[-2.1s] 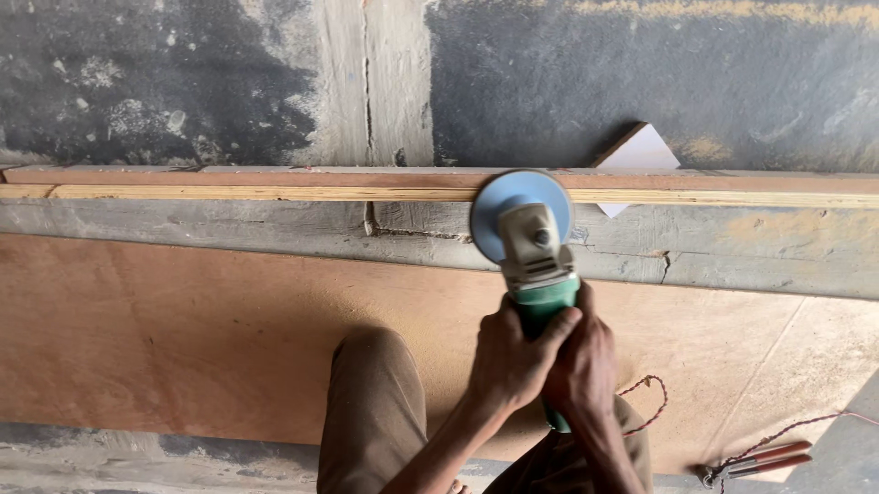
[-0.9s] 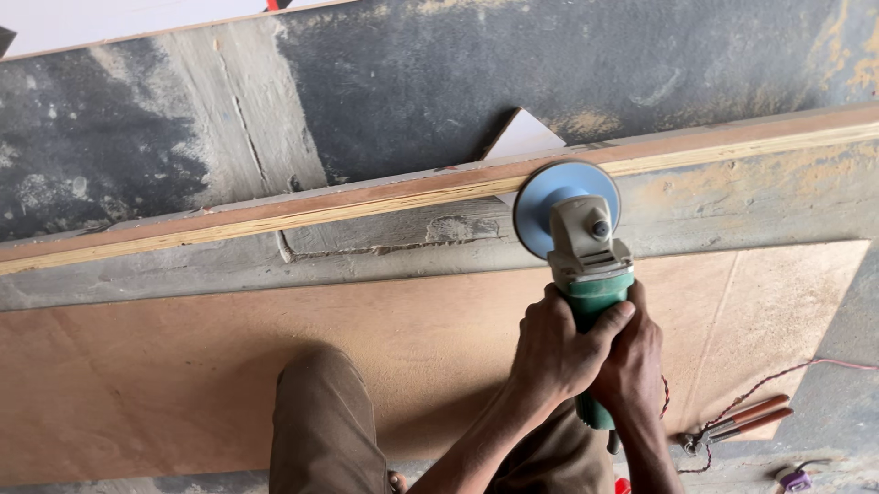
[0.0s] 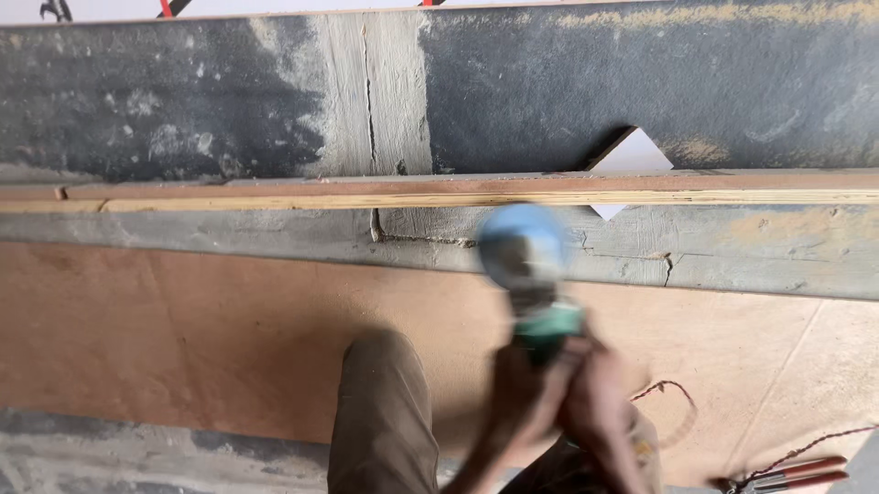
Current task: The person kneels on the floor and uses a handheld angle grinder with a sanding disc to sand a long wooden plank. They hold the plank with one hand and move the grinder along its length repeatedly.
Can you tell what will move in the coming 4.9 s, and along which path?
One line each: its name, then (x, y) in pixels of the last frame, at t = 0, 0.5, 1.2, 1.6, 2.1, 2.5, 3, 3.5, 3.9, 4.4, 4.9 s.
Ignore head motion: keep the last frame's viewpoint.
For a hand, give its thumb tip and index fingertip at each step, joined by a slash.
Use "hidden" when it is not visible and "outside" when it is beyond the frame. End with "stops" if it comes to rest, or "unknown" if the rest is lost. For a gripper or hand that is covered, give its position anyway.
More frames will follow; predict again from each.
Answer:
green angle grinder: (543, 313) (546, 298) (719, 298) (857, 336) (690, 286) (585, 298) (743, 278) (511, 298) (493, 303) (667, 326) (746, 340)
left hand: (582, 342)/(565, 333) (579, 325)/(562, 313) (773, 327)/(705, 325) outside/(807, 348) (737, 316)/(666, 305) (638, 322)/(598, 321) (785, 302)/(707, 298) (543, 323)/(510, 319) (517, 325)/(506, 329) (714, 351)/(658, 341) (797, 367)/(723, 360)
right hand: (568, 347)/(579, 308) (574, 326)/(587, 284) (720, 321)/(740, 312) (829, 351)/(847, 348) (680, 319)/(696, 303) (615, 326)/(611, 301) (731, 300)/(730, 284) (532, 319)/(539, 287) (517, 328)/(526, 290) (682, 345)/(690, 329) (744, 364)/(756, 357)

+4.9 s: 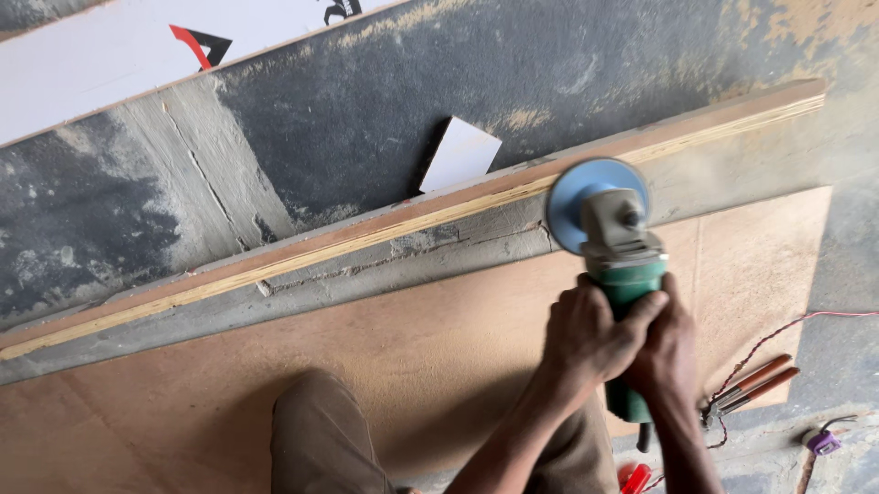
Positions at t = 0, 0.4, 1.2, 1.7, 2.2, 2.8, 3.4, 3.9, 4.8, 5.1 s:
green angle grinder: (625, 272) (586, 298) (859, 241) outside outside outside (762, 487) (755, 455) (855, 382) (828, 365)
long wooden plank: (412, 215) (412, 215) (412, 215) (412, 215) (412, 215) (412, 215) (412, 215) (510, 143) (323, 149) (297, 136)
left hand: (661, 295)/(609, 296) (620, 321)/(593, 317) (855, 313)/(780, 247) outside outside outside (439, 173)/(424, 132) (467, 212)/(472, 145) (177, 246)/(124, 207) (186, 192)/(171, 167)
right hand: (628, 296)/(643, 282) (577, 312)/(583, 281) (791, 261)/(821, 239) outside/(858, 438) outside outside outside/(758, 485) (728, 461)/(743, 445) (759, 397)/(778, 401) (739, 378)/(755, 379)

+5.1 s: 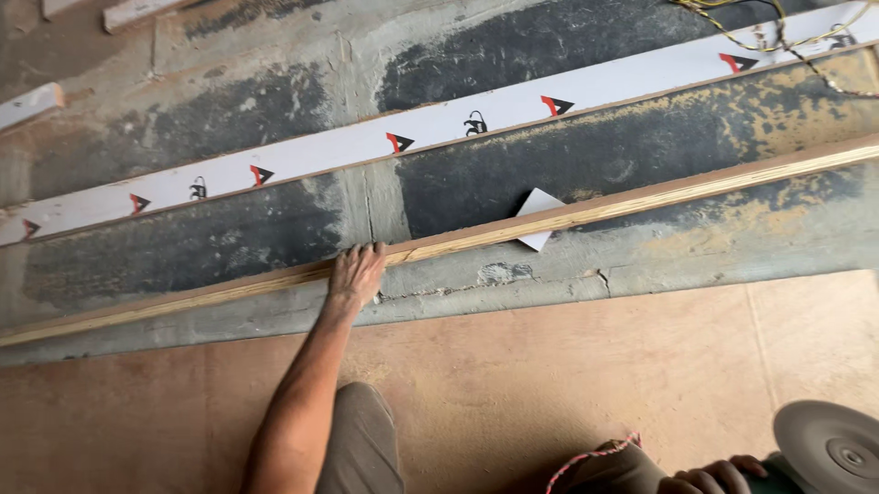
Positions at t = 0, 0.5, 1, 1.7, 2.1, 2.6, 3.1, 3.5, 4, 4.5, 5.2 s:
green angle grinder: (817, 464) (787, 458) (734, 480) outside (588, 334) (516, 307) (516, 307) (547, 303) (591, 301) (658, 297) (566, 310)
long wooden plank: (439, 244) (412, 257) (412, 257) (412, 257) (408, 257) (418, 268) (417, 272) (431, 270) (450, 268) (466, 264) (439, 270)
left hand: (372, 265)/(372, 252) (412, 304)/(397, 291) outside outside/(564, 485) (401, 290)/(373, 257) (420, 292)/(401, 271) (422, 296)/(404, 277) (423, 298)/(405, 277) (422, 302)/(402, 284) (422, 300)/(397, 290) (423, 297)/(405, 281)
right hand: (749, 483)/(759, 479) (729, 483)/(735, 466) outside/(705, 462) outside/(740, 481) (557, 340)/(592, 323) (490, 327)/(529, 314) (489, 326)/(526, 312) (516, 323)/(558, 311) (557, 316)/(603, 304) (619, 311)/(670, 296) (533, 328)/(580, 307)

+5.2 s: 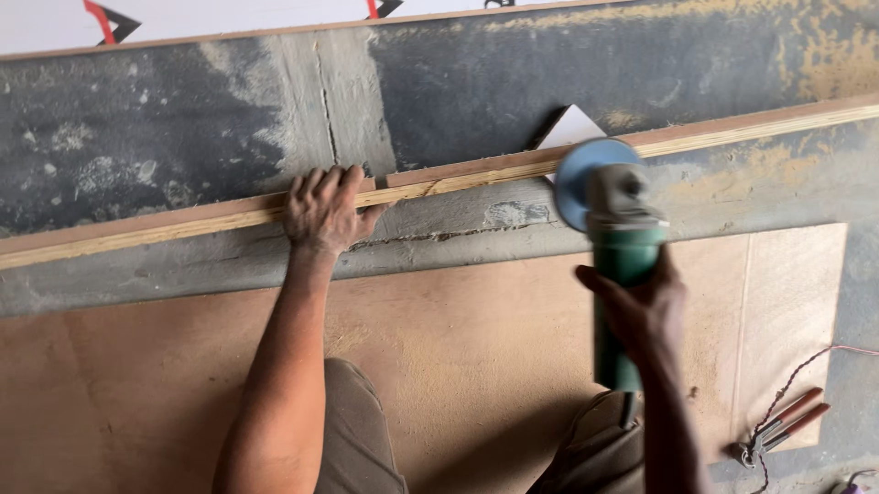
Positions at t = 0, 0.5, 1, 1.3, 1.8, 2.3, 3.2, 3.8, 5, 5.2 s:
green angle grinder: (622, 251) (556, 242) (622, 239) (662, 224) (750, 207) (812, 233) (825, 189) outside (535, 220) (551, 226)
long wooden plank: (439, 180) (418, 185) (452, 185) (483, 177) (517, 166) (512, 167) (531, 150) (555, 131) (377, 165) (387, 170)
left hand: (391, 204)/(352, 175) (384, 210)/(350, 178) (385, 213)/(347, 186) (382, 214)/(343, 194) (385, 210)/(340, 193) (379, 210)/(336, 185) (370, 199)/(324, 180) (550, 153)/(513, 120) (328, 192)/(285, 157) (326, 196)/(281, 169)
right hand: (583, 273)/(630, 244) (519, 266)/(567, 245) (581, 254)/(629, 238) (621, 239)/(671, 228) (703, 219)/(760, 204) (756, 234)/(808, 216) (782, 202)/(823, 181) (842, 276)/outside (498, 247)/(547, 223) (514, 249)/(565, 225)

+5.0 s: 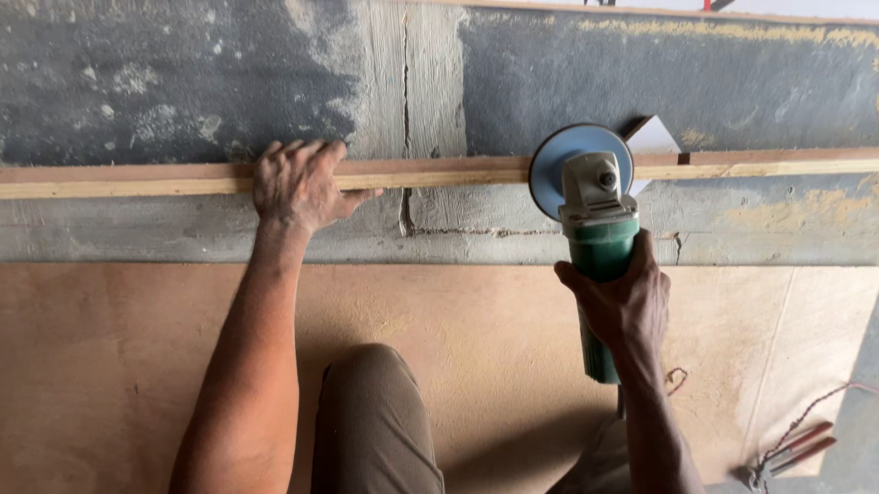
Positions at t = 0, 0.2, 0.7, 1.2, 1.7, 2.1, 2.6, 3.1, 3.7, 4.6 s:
green angle grinder: (602, 247) (616, 254) (714, 263) (832, 254) (639, 256) (600, 246) (664, 246) (760, 245) (850, 276) (639, 256)
long wooden plank: (439, 172) (448, 178) (510, 182) (544, 175) (467, 170) (448, 173) (486, 176) (530, 171) (534, 165) (481, 163)
left hand: (381, 193)/(337, 151) (378, 197)/(330, 163) (379, 210)/(333, 176) (359, 215)/(315, 185) (372, 197)/(326, 160) (371, 197)/(327, 161) (373, 202)/(328, 170) (373, 209)/(329, 176) (371, 199)/(325, 165) (373, 190)/(326, 162)
right hand: (560, 271)/(611, 251) (576, 274)/(629, 254) (665, 276)/(719, 260) (776, 263)/(844, 254) (603, 280)/(653, 248) (561, 271)/(614, 253) (620, 265)/(676, 255) (714, 260)/(773, 247) (796, 277)/(850, 268) (603, 272)/(644, 243)

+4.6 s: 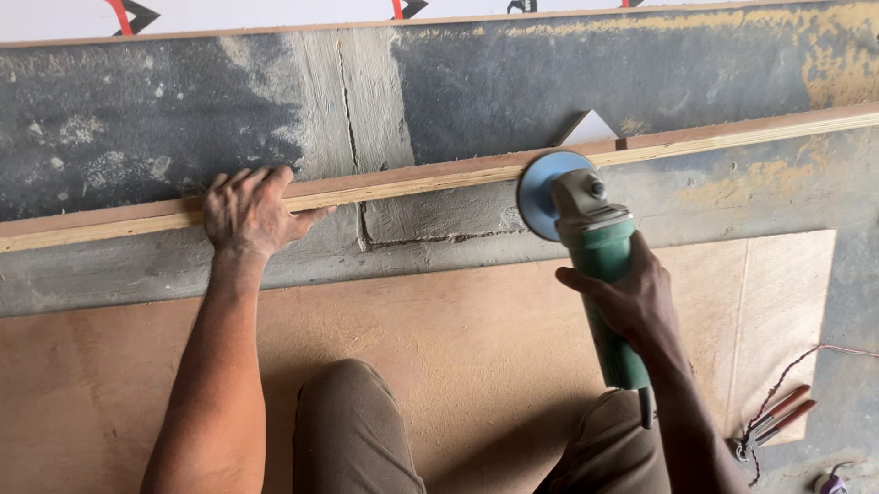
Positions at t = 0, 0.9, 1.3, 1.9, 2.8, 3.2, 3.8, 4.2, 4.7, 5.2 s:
green angle grinder: (597, 257) (640, 258) (647, 236) (724, 228) (577, 245) (583, 242) (727, 223) (803, 226) (614, 251) (648, 247)
long wooden plank: (439, 176) (468, 173) (482, 170) (500, 170) (468, 171) (482, 178) (509, 172) (517, 175) (493, 170) (499, 173)
left hand: (333, 213)/(283, 188) (331, 218)/(283, 187) (325, 220)/(279, 189) (324, 221)/(279, 189) (324, 219)/(273, 188) (320, 227)/(272, 196) stops
right hand: (563, 276)/(602, 243) (605, 277)/(644, 247) (609, 254)/(656, 231) (684, 237)/(730, 220) (549, 275)/(586, 242) (555, 272)/(593, 235) (689, 233)/(738, 217) (758, 228)/(814, 214) (589, 286)/(616, 254) (619, 268)/(654, 231)

